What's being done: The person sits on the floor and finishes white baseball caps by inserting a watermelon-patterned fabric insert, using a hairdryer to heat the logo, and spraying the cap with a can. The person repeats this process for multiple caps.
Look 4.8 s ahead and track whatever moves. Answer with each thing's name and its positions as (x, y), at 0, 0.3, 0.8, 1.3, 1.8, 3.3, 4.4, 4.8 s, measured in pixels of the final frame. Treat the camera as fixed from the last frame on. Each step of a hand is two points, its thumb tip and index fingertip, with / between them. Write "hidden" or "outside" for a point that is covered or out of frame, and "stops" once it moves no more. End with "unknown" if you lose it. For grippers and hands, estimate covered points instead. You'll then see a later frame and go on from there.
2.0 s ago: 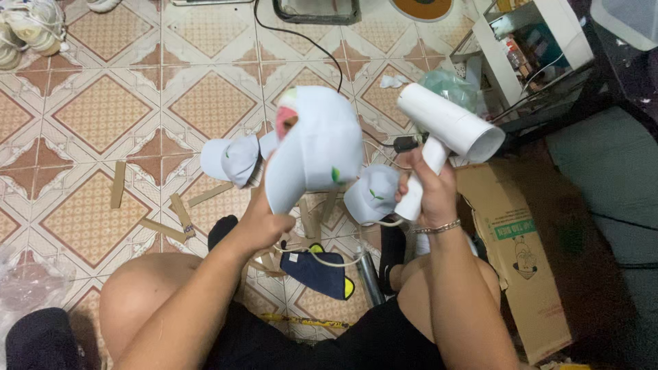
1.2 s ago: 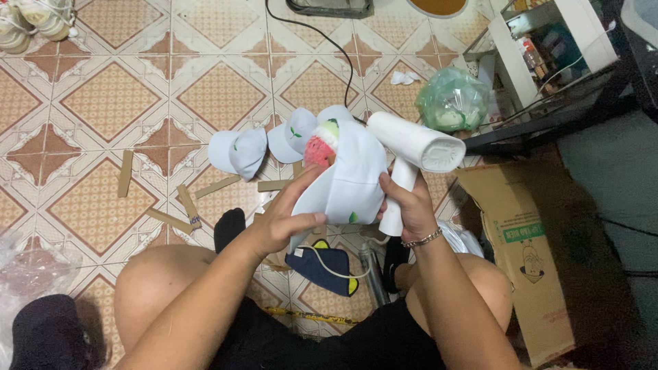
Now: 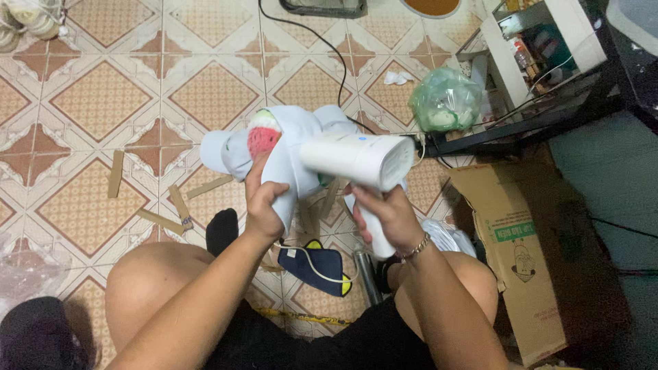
white baseball cap with green leaf logo: (288, 154) (299, 156) (295, 157) (297, 148) (288, 150) (296, 151) (299, 145) (324, 144)
white hairdryer-style steamer: (360, 164) (380, 146) (375, 153) (392, 145) (378, 167) (387, 155) (451, 130) (442, 126)
watermelon plush and patterned cloth bundle: (263, 135) (267, 132) (268, 126) (267, 116) (265, 116) (269, 117) hidden hidden
left hand: (278, 188)/(279, 158) (270, 187)/(276, 152) (263, 189)/(272, 149) (249, 188)/(278, 138) (240, 184)/(270, 135) (243, 194)/(272, 141) (234, 176)/(259, 130) (249, 177)/(290, 142)
right hand: (358, 185)/(352, 189) (379, 168)/(365, 181) (383, 176)/(366, 185) (391, 176)/(374, 184) (386, 192)/(373, 194) (388, 184)/(374, 190) (408, 156)/(412, 159) (390, 155)/(401, 149)

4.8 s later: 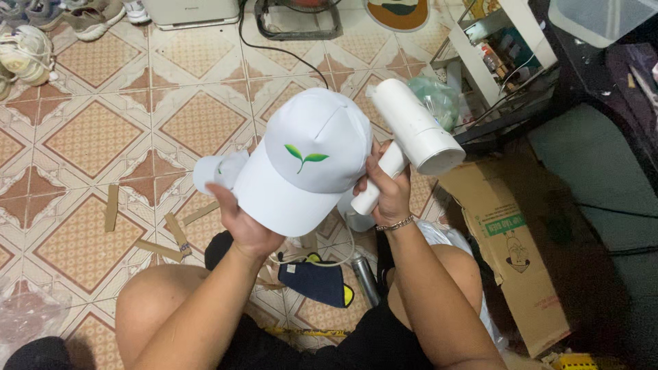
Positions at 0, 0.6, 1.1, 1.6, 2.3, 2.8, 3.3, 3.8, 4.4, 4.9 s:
white baseball cap with green leaf logo: (306, 157) (277, 140) (272, 147) (264, 144) (267, 150) (266, 149) (309, 184) (286, 166) (240, 158) (237, 158)
white hairdryer-style steamer: (413, 131) (396, 145) (368, 171) (362, 166) (362, 163) (352, 176) (435, 142) (406, 152) (348, 175) (336, 195)
left hand: (239, 194)/(275, 159) (234, 190)/(248, 151) (236, 196)/(249, 155) (248, 201)/(254, 168) (280, 205)/(286, 207) (270, 203)/(274, 189) (195, 157)/(257, 144) (223, 153)/(262, 138) (189, 158)/(211, 146) (191, 155)/(212, 144)
right hand: (369, 162)/(380, 156) (379, 181)/(374, 176) (357, 203)/(358, 193) (347, 205)/(348, 197) (340, 203)/(344, 197) (340, 210)/(341, 202) (401, 167)/(396, 161) (375, 178)/(376, 170) (340, 211)/(340, 201) (343, 219)/(342, 205)

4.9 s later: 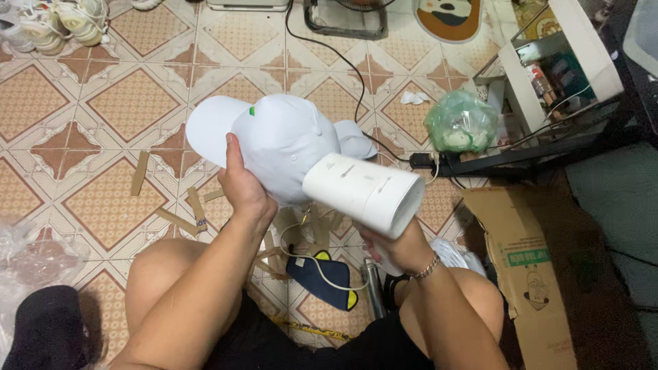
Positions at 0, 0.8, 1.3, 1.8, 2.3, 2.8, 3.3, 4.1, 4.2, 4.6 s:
white baseball cap with green leaf logo: (271, 144) (280, 154) (286, 157) (284, 154) (282, 152) (288, 151) (278, 151) (245, 153) (250, 153) (264, 164)
white hairdryer-style steamer: (364, 195) (387, 182) (403, 181) (397, 179) (372, 190) (379, 170) (356, 190) (349, 201) (341, 225) (334, 256)
left hand: (229, 135)/(249, 127) (239, 130)/(268, 122) (245, 130)/(273, 124) unknown
right hand: (368, 220)/(368, 206) (384, 212)/(381, 210) (397, 208)/(392, 200) (391, 213)/(390, 211) (367, 215)/(370, 206) (362, 206)/(363, 201) (355, 215)/(361, 193) (357, 222)/(362, 214) (348, 242)/(355, 235) (343, 269)/(344, 262)

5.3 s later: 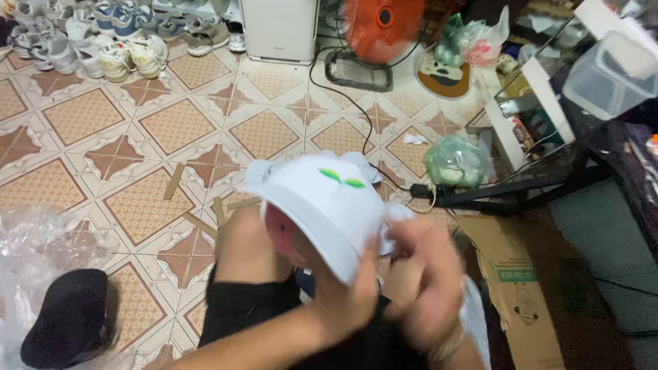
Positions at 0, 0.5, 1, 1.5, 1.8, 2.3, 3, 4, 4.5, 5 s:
white baseball cap with green leaf logo: (324, 208) (334, 280) (333, 314) (376, 294) (441, 280) (351, 257) (325, 185) (240, 119) (271, 133) (266, 123)
watermelon plush and patterned cloth bundle: (281, 230) (313, 305) (317, 334) (315, 358) (250, 340) (248, 340) (263, 331) stops
brown cardboard strip: hidden hidden hidden hidden hidden hidden hidden (281, 235) (321, 201) (364, 166)
left hand: (370, 245)/(356, 217) outside/(345, 310) outside outside (291, 369)/(302, 335) (335, 363)/(351, 311) (328, 193)/(338, 188) (264, 146)/(266, 150) (296, 163)/(294, 162) (293, 161)/(286, 157)
right hand: (401, 244)/(397, 218) (369, 299)/(375, 296) (376, 321)/(382, 325) (424, 301)/(434, 308) (517, 286)/(511, 287) (393, 300)/(400, 294) (366, 233)/(360, 209) (287, 229)/(288, 226) (272, 239)/(274, 238) (358, 170)/(360, 172)

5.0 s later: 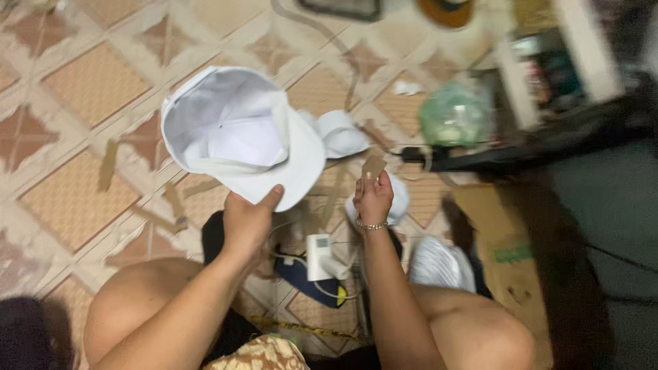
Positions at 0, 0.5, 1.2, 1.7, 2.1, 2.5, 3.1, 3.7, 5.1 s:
white baseball cap with green leaf logo: (242, 136) (377, 207) (394, 291) (405, 318) (377, 363) (384, 356) (386, 340) (376, 320) (375, 359)
brown cardboard strip: (373, 168) (463, 288) (402, 276) (392, 304) (362, 365) (356, 367) (357, 349) (365, 334) (378, 362)
left hand: (281, 190)/(273, 179) (345, 247)/(332, 214) (355, 275)/(362, 256) (357, 304)/(365, 285) outside/(325, 348) outside/(317, 323) (338, 346)/(310, 316) (337, 336)/(316, 308) (317, 354)/(344, 317)
right hand: (366, 173)/(368, 174) (469, 287)/(466, 270) (405, 255)/(420, 237) (400, 315)/(402, 276) (373, 364)/(353, 327) outside/(356, 333) outside/(386, 355) (399, 333)/(411, 328) outside/(411, 345)

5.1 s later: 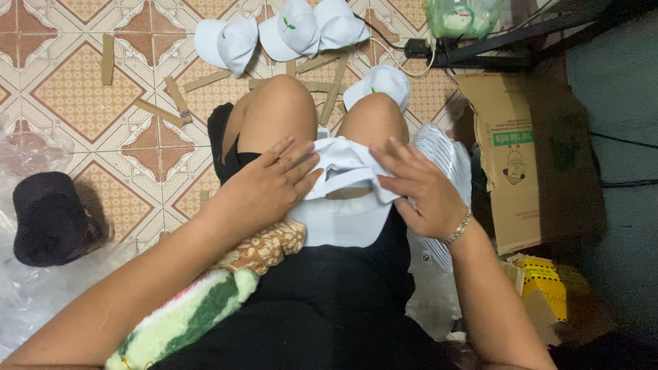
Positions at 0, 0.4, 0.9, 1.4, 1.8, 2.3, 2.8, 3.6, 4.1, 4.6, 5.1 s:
white baseball cap with green leaf logo: (344, 190) (338, 186) (338, 182) (329, 173) (310, 194) (320, 204) (342, 59) (277, 44) (299, 50) (281, 45) (283, 38)
brown cardboard strip: (347, 192) (332, 192) hidden hidden hidden hidden hidden hidden hidden hidden hidden
silver spray can: hidden hidden hidden hidden hidden hidden (357, 170) (375, 162) (423, 131) (425, 75) (385, 75)
left hand: (293, 193)/(314, 161) (310, 194)/(328, 160) (336, 205)/(336, 171) (380, 199)/(362, 161) (276, 152)/(307, 143) (254, 137)/(304, 141) (281, 89)/(307, 50) (259, 86)/(262, 68) (280, 82)/(285, 59) (266, 77)/(268, 53) (282, 79)/(274, 46)
right hand: (399, 196)/(375, 173) (371, 203)/(351, 186) (348, 210)/(345, 188) (372, 201)/(373, 180) (384, 200)/(390, 159) (402, 169)/(355, 151) (459, 55)/(416, 34) (367, 165)/(385, 144) (474, 102)/(429, 75) (471, 36)/(494, 1) (361, 82)/(395, 46)

